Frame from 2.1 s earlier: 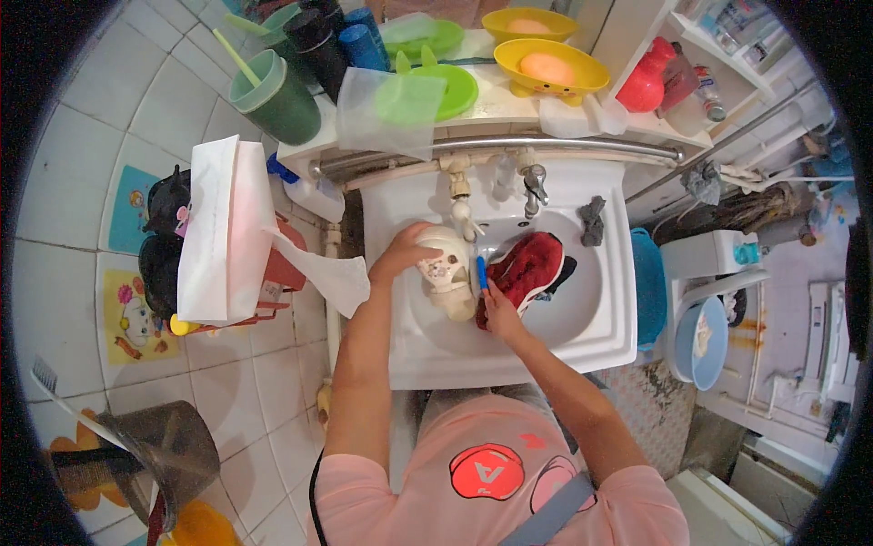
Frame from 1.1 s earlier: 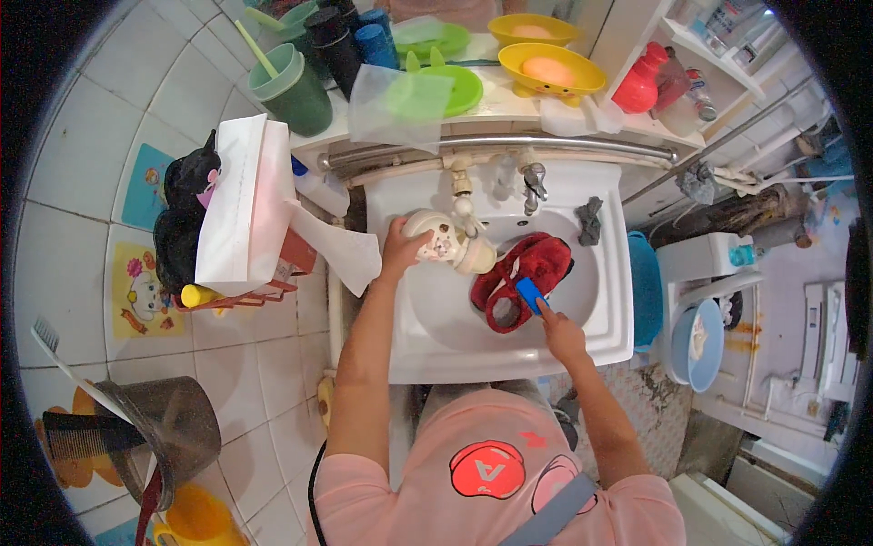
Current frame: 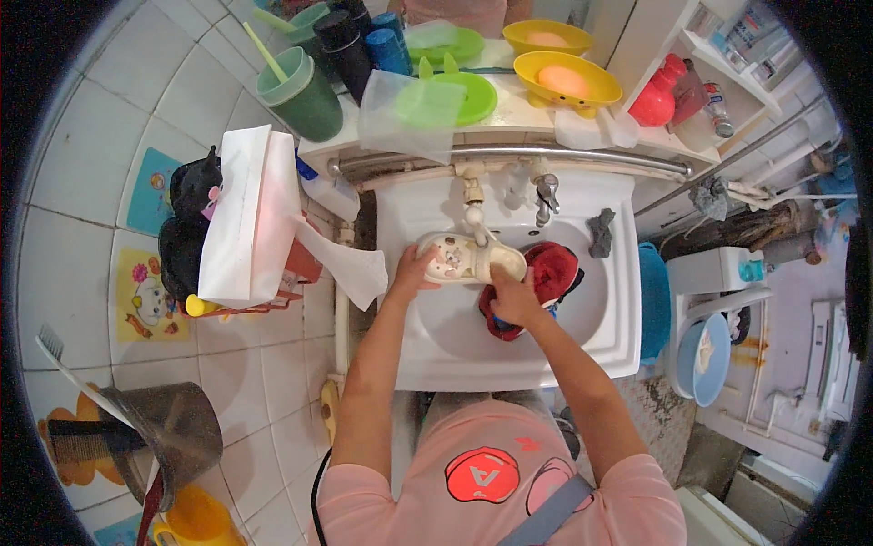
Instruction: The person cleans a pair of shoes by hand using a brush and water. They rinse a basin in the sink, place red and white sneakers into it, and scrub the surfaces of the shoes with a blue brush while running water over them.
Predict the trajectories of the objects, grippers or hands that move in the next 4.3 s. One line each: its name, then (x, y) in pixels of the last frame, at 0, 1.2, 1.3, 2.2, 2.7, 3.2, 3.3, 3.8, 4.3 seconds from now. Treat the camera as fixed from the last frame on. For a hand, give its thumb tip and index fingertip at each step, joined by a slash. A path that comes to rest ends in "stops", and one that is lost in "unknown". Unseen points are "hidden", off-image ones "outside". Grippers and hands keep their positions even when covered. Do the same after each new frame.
cream clog shoe: (471, 261) (470, 258) (477, 257) (475, 260) (481, 260) (484, 261) (493, 258) (471, 273) (475, 282)
left hand: (435, 247)/(427, 246) (466, 253)/(445, 229) (467, 253)/(446, 225) (462, 248)/(440, 229) (464, 300)/(452, 244) (485, 294)/(466, 254) (487, 298)/(470, 255) (471, 310)/(447, 257) (476, 317)/(450, 266)
right hand: (500, 299)/(499, 267) (492, 245)/(493, 251) (496, 246)/(503, 249) (499, 255)/(503, 247) (483, 280)/(478, 269) (483, 294)/(476, 279) (486, 294)/(480, 279) (487, 305)/(485, 295) (491, 263)/(496, 240)

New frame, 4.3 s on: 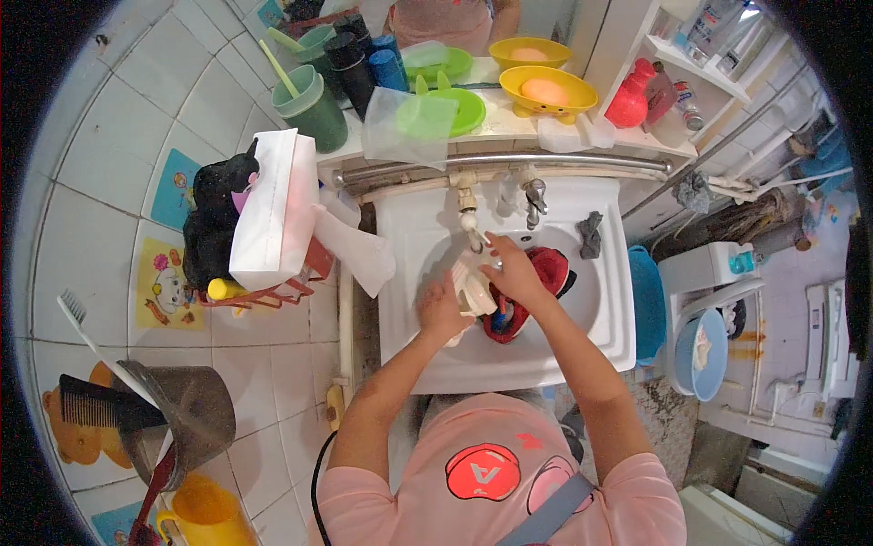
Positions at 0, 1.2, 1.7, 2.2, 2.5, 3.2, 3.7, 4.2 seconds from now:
cream clog shoe: (471, 289) (539, 272) (605, 251) (681, 317) (691, 349) (714, 328) stops
red and white sneaker: (533, 285) (533, 285) (533, 285) (533, 285) (533, 285) (533, 285) (533, 285) (546, 299)
left hand: (473, 322)/(446, 273) (535, 315)/(538, 267) (628, 284)/(625, 247) (707, 317)/(695, 300) (717, 343)/(706, 333) unknown
right hand: (485, 267)/(488, 245) (576, 289)/(561, 278) (649, 305)/(640, 298) (718, 358)/(712, 360) (714, 375)/(710, 377) (709, 356)/(704, 354) (663, 294)/(656, 285) (569, 291)/(565, 286)

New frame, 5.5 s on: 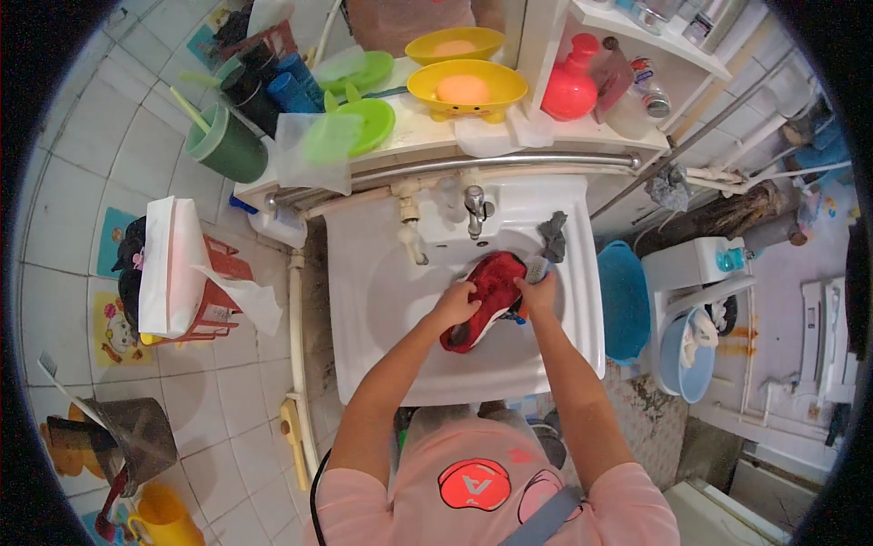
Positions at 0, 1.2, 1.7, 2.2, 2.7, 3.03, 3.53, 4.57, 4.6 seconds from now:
blue scrub brush: (518, 314) (428, 236) (484, 298) (449, 276) (445, 276) (454, 271) stops
red and white sneaker: (484, 298) (453, 304) (451, 302) (456, 320) stops
left hand: (485, 303)/(479, 288) (439, 275)/(423, 259) (431, 279)/(413, 267) (441, 286)/(426, 271) (441, 293)/(429, 278) (436, 294)/(428, 277) (437, 293)/(427, 276) (440, 289)/(430, 262) (439, 286)/(430, 260)
right hand: (522, 281)/(543, 273) (431, 257)/(433, 230) (466, 304)/(478, 292) (457, 290)/(460, 264) (454, 286)/(458, 260) (456, 287)/(462, 262) (455, 285)/(462, 264) stops

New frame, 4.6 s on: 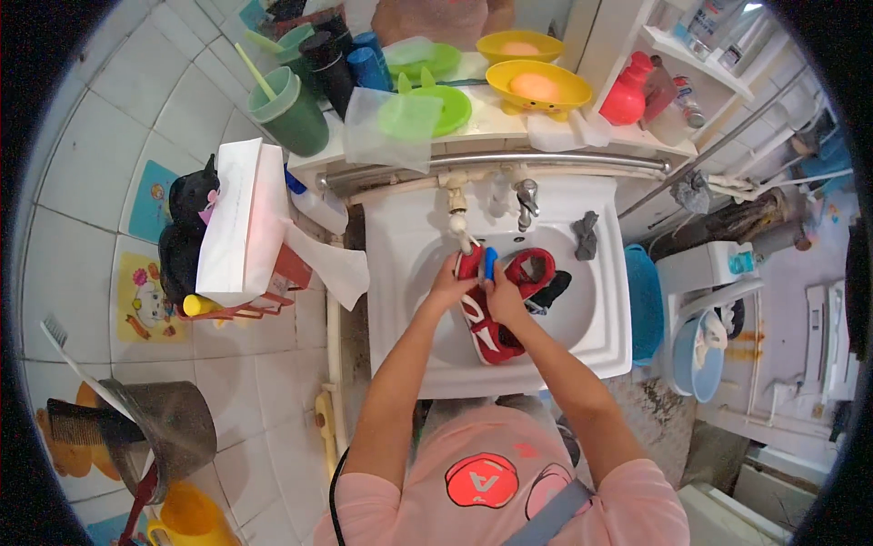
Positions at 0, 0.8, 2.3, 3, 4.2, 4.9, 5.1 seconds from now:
left hand: (471, 279)/(460, 254) (468, 256)/(459, 247) (466, 257)/(463, 251) (466, 257)/(466, 256) (462, 262)/(457, 248) (473, 253)/(471, 248) (471, 255)/(468, 249)
right hand: (487, 282)/(498, 262) (490, 285)/(499, 265) (491, 283)/(496, 265) (491, 291)/(497, 273) (492, 301)/(493, 279) (489, 288)/(496, 271) (491, 289)/(498, 270)

